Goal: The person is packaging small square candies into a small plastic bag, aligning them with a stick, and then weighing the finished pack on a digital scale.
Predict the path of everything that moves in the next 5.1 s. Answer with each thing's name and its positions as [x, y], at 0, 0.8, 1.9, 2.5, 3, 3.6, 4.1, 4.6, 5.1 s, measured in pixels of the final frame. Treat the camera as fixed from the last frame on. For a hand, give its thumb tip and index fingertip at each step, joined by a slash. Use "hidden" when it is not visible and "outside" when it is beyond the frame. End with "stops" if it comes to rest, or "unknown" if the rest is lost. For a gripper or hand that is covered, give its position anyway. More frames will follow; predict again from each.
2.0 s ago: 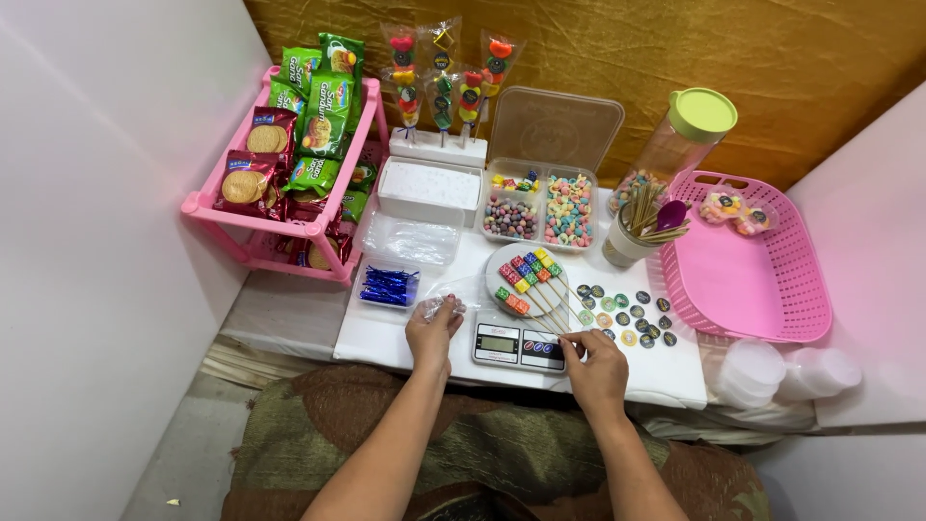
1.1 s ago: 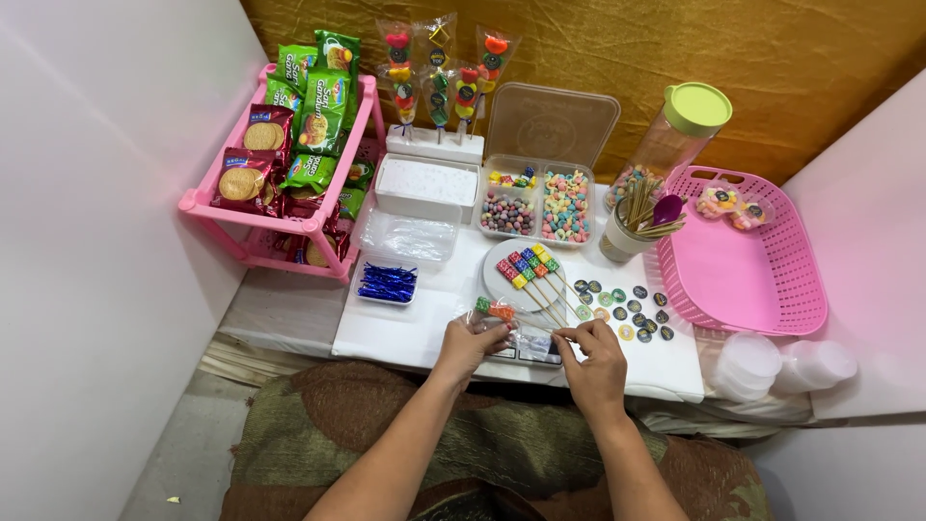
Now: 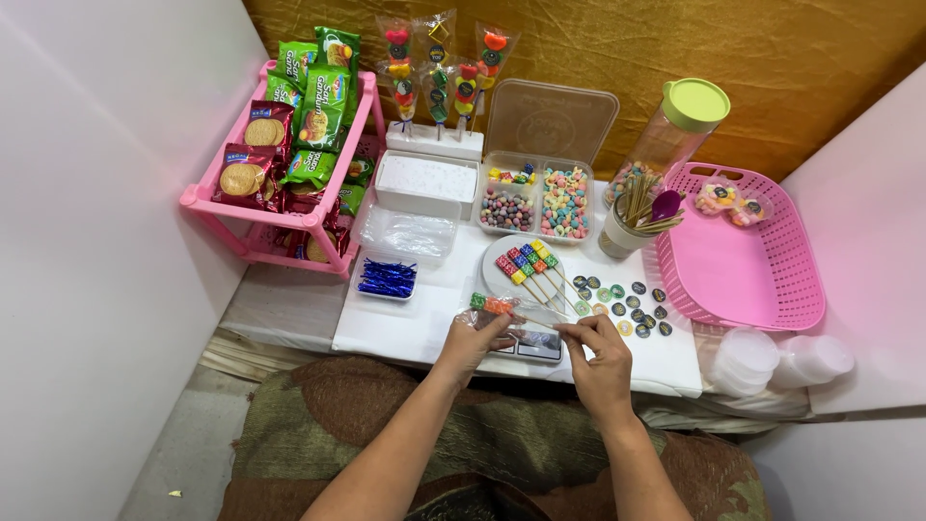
green and orange candy skewer: [499, 307] [498, 314] [505, 316] [517, 321] [517, 321] [516, 311] [523, 309] [542, 303] [531, 303]
small clear plastic bag: [495, 321] [511, 327] [519, 329] [524, 329] [517, 324] [515, 311] [520, 306] [539, 300] [530, 302]
left hand: [513, 316]/[506, 314] [519, 316]/[506, 318] [520, 330]/[509, 324] [536, 339]/[525, 332] [541, 331]/[528, 329] [534, 322]/[524, 323] [536, 325]/[527, 311] [541, 333]/[532, 310] [538, 328]/[531, 325]
right hand: [564, 331]/[554, 327] [586, 324]/[576, 313] [580, 331]/[580, 317] [564, 333]/[569, 314] [544, 333]/[548, 314] [546, 332]/[534, 319] [548, 338]/[548, 322] [562, 337]/[557, 319] [543, 341]/[545, 311]

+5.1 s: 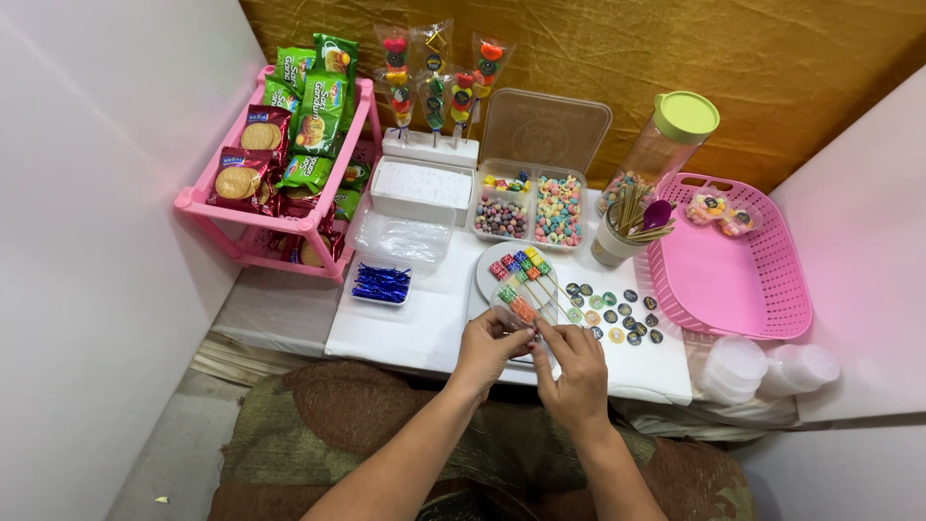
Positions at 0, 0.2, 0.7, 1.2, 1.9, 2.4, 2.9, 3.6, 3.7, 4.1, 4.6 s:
green and orange candy skewer: [522, 310] [524, 309] [530, 315] [492, 310] [494, 307] [493, 310] [504, 315] [512, 321] [513, 322] [518, 326] [539, 319]
small clear plastic bag: [521, 308] [521, 307] [526, 312] [505, 319] [505, 315] [512, 317] [515, 323] [511, 319] [510, 321] [513, 323] [533, 317]
left hand: [529, 335]/[522, 331] [530, 337]/[529, 326] [477, 294]/[498, 300] [505, 318]/[503, 309] [507, 316]/[503, 310] [508, 316]/[506, 307] [520, 324]/[517, 314] [527, 330]/[522, 321] [527, 331]/[525, 323] [520, 323]/[521, 321] [380, 292]/[384, 283]
right hand: [534, 348]/[536, 317] [547, 348]/[540, 320] [564, 343]/[551, 319] [556, 343]/[550, 330] [561, 341]/[560, 327] [560, 342]/[579, 318] [531, 351]/[553, 325] [536, 344]/[540, 325] [540, 344]/[540, 327] [551, 345]/[544, 327] [569, 339]/[561, 320]

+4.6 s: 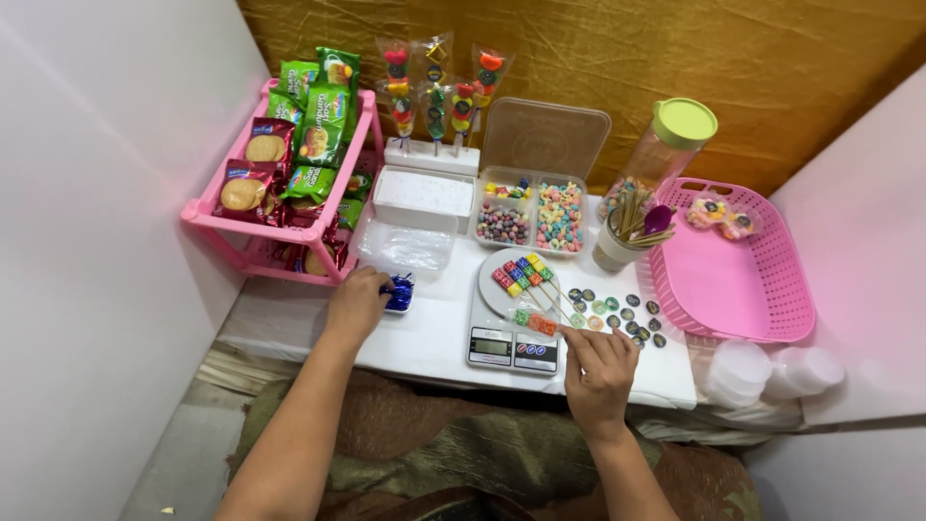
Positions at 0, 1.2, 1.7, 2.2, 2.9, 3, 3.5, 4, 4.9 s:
green and orange candy skewer: [541, 324] [536, 334] [524, 332] [529, 329] [536, 326] [537, 329] [516, 347] [493, 366] [525, 336]
small clear plastic bag: [535, 323] [530, 332] [518, 329] [524, 329] [530, 323] [531, 326] [510, 345] [486, 366] [518, 331]
blue metallic twist tie: hidden [411, 271] [543, 323] [549, 339] [548, 354] [552, 359] [542, 351] [515, 364] [541, 351]
left hand: [383, 297]/[387, 288] [405, 283]/[410, 274] [538, 346]/[535, 327] [537, 348]/[533, 337] [540, 370]/[545, 354] [544, 381]/[549, 358] [534, 350]/[538, 341] [509, 355]/[513, 357] [535, 361]/[543, 359]
right hand: [572, 344]/[564, 325] [566, 348]/[555, 330] [554, 351]/[560, 321] [558, 351]/[554, 335] [563, 352]/[559, 336] [562, 353]/[558, 338] [552, 358]/[545, 347] [528, 380]/[518, 374] [552, 361]/[548, 348]

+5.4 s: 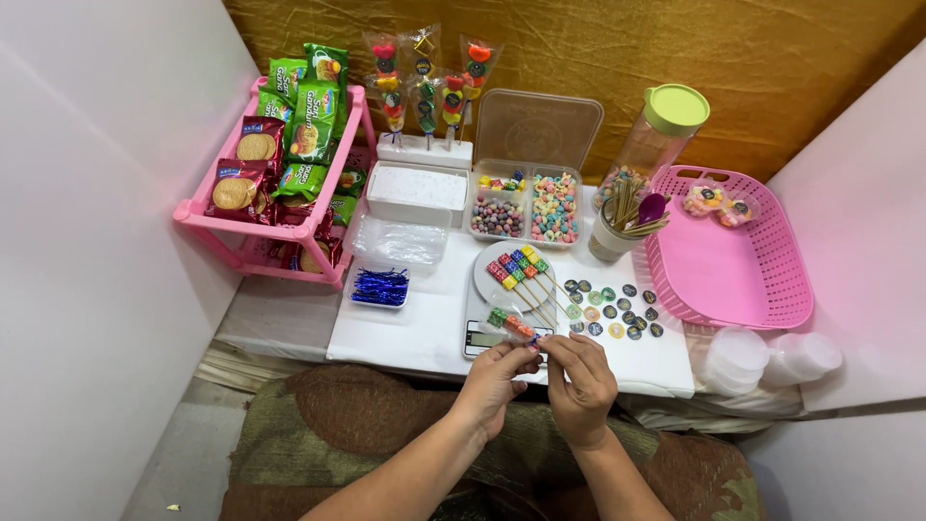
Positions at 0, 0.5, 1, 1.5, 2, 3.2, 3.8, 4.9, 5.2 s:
left hand: [530, 350]/[536, 350] [525, 356]/[535, 352] [526, 361]/[535, 348] [532, 355]/[541, 357] [532, 353]/[534, 352] [514, 356]/[514, 343] [520, 357]/[522, 352] [508, 350]/[516, 352] [512, 354]/[523, 353]
right hand: [546, 350]/[541, 339] [543, 355]/[539, 334] [548, 347]/[544, 332] [545, 349]/[540, 333] [539, 353]/[534, 336] [526, 360]/[526, 341] stops

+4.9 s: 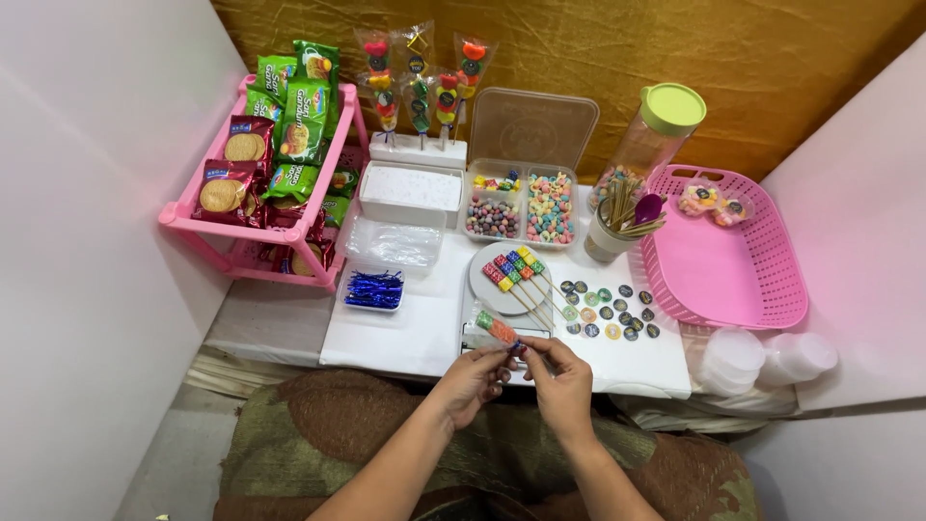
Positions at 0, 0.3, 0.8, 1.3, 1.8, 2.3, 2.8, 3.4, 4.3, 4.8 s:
green and orange candy skewer: [502, 333] [499, 335] [498, 334] [498, 335] [503, 334] [497, 339] [497, 335] [497, 333] [510, 360] [518, 353]
small clear plastic bag: [496, 329] [493, 330] [493, 329] [492, 330] [497, 331] [491, 336] [491, 332] [491, 329] [508, 354] [515, 347]
left hand: [504, 352]/[512, 353] [507, 356]/[519, 354] [505, 359]/[516, 353] [507, 358]/[512, 352] [520, 360]/[517, 352] [498, 356]/[515, 356] [508, 359]/[507, 351] [497, 337]/[493, 322] [509, 355]/[513, 349] [520, 347]/[522, 340]
right hand: [525, 355]/[519, 340] [523, 357]/[517, 340] [523, 357]/[517, 340] [522, 358]/[516, 341] [525, 355]/[521, 342] [521, 359]/[513, 346] [520, 359]/[515, 344] [520, 361]/[515, 339] [520, 367]/[513, 355] [528, 367]/[523, 362]

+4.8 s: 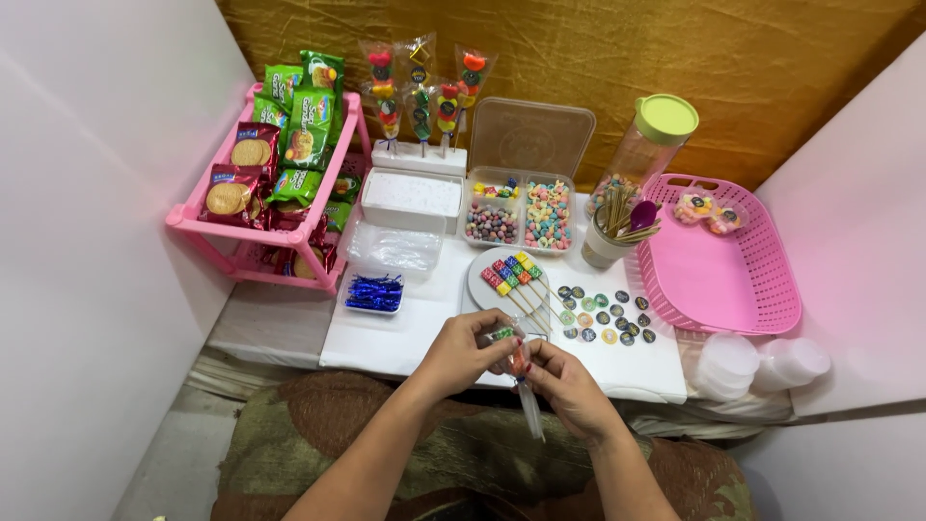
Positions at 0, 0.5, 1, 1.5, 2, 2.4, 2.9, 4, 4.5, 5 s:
green and orange candy skewer: [514, 352] [519, 343] [509, 313] [531, 306] [533, 298] [525, 300] [524, 309] [492, 279] [495, 274] [550, 320]
small clear plastic bag: [511, 346] [518, 337] [506, 306] [531, 299] [531, 294] [525, 296] [526, 305] [488, 273] [491, 270] [552, 314]
blue metallic twist tie: hidden hidden [514, 331] [532, 327] [535, 318] [529, 322] [524, 330] [499, 298] [506, 292] [542, 337]
left hand: [516, 345]/[518, 339] [523, 338]/[522, 331] [509, 300]/[509, 277] [537, 356]/[521, 302] [523, 338]/[533, 314] [529, 336]/[526, 315] [528, 340]/[537, 307] [501, 307]/[499, 288] [525, 329]/[514, 292] [527, 368]/[537, 349]
right hand: [523, 366]/[519, 362] [530, 355]/[536, 358] [530, 362]/[523, 354] [535, 356]/[538, 342] [548, 350]/[547, 337] [550, 345]/[543, 337] [534, 359]/[540, 345] [532, 346]/[521, 337] [536, 345]/[526, 343] [544, 348]/[544, 340]

